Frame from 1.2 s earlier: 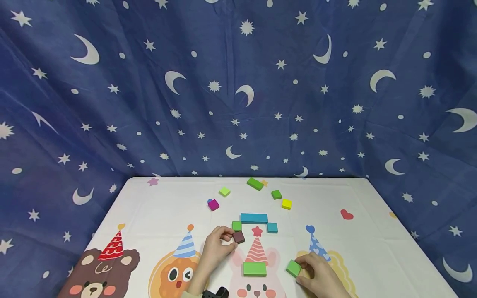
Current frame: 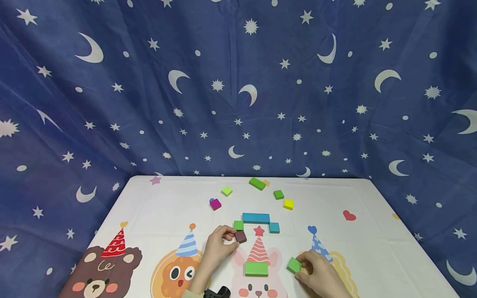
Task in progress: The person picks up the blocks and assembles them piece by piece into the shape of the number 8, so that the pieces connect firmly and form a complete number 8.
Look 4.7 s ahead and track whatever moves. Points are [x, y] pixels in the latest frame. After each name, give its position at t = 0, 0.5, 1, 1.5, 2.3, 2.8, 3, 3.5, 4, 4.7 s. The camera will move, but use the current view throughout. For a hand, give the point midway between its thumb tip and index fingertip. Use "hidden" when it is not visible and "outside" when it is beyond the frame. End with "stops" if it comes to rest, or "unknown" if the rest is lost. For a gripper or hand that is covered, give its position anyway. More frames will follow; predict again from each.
green square block: [294, 266] [286, 258] [280, 249] [274, 242] [273, 239] stops
right hand: [293, 269] [285, 261] [281, 252] [275, 244] [273, 241] [272, 241] [272, 241] [272, 240] [273, 240] [269, 243]

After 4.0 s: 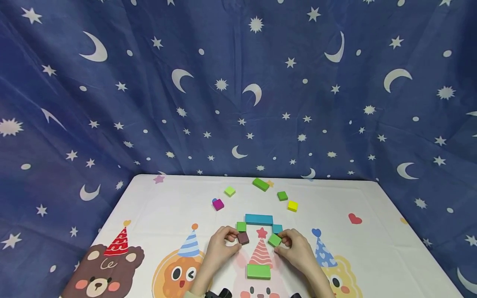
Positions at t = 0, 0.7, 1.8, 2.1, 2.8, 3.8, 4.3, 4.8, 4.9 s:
green rectangular block: [259, 272] [259, 272] [258, 271] [259, 271] [259, 271] [259, 256] [261, 249] stops
right hand: [276, 242] [271, 246] [262, 272] [260, 273] [261, 273] [262, 257] [264, 251] stops

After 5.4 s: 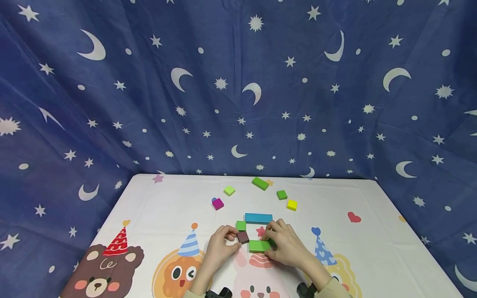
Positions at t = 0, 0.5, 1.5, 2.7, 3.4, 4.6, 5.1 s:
right hand: [263, 248] [271, 241] [275, 243] [277, 242] [264, 246] [266, 245] [274, 238]

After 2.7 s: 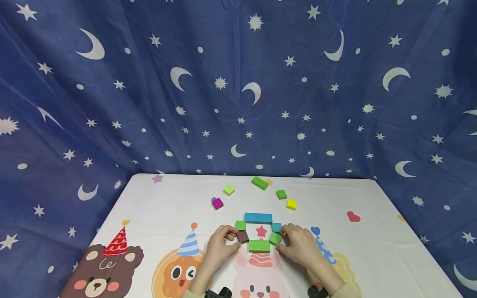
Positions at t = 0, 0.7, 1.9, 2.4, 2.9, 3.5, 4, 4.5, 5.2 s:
right hand: [276, 241] [264, 246] [266, 244] [273, 238] [284, 231] [292, 218] [295, 205] stops

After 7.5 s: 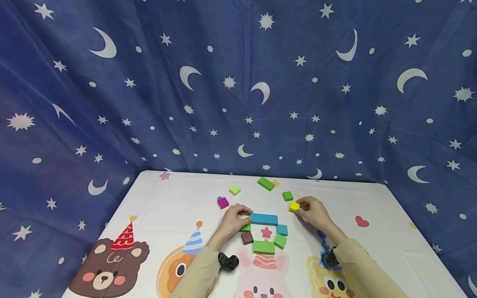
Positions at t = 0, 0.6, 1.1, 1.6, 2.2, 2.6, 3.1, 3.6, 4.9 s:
yellow square block: [294, 206] [289, 207] [283, 208] [281, 210] stops
left hand: [251, 216] [251, 215] [251, 215] [251, 216] [251, 216] [251, 215] [251, 215] [251, 214] [229, 200]
right hand: [297, 207] [291, 206] [285, 208] [283, 209] stops

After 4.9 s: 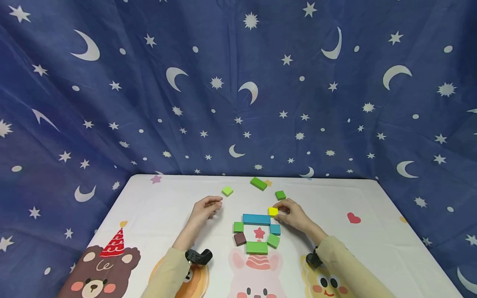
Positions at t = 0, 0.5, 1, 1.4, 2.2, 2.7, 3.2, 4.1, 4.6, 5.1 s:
magenta square block: [216, 204] [216, 204] [216, 205] [216, 204] [215, 204] [215, 204] [215, 204] [217, 206] [221, 205] [227, 206]
left hand: [221, 201] [209, 199] [211, 201] [214, 204] [214, 205] [214, 205] [214, 205] [214, 206] [218, 205] [225, 206]

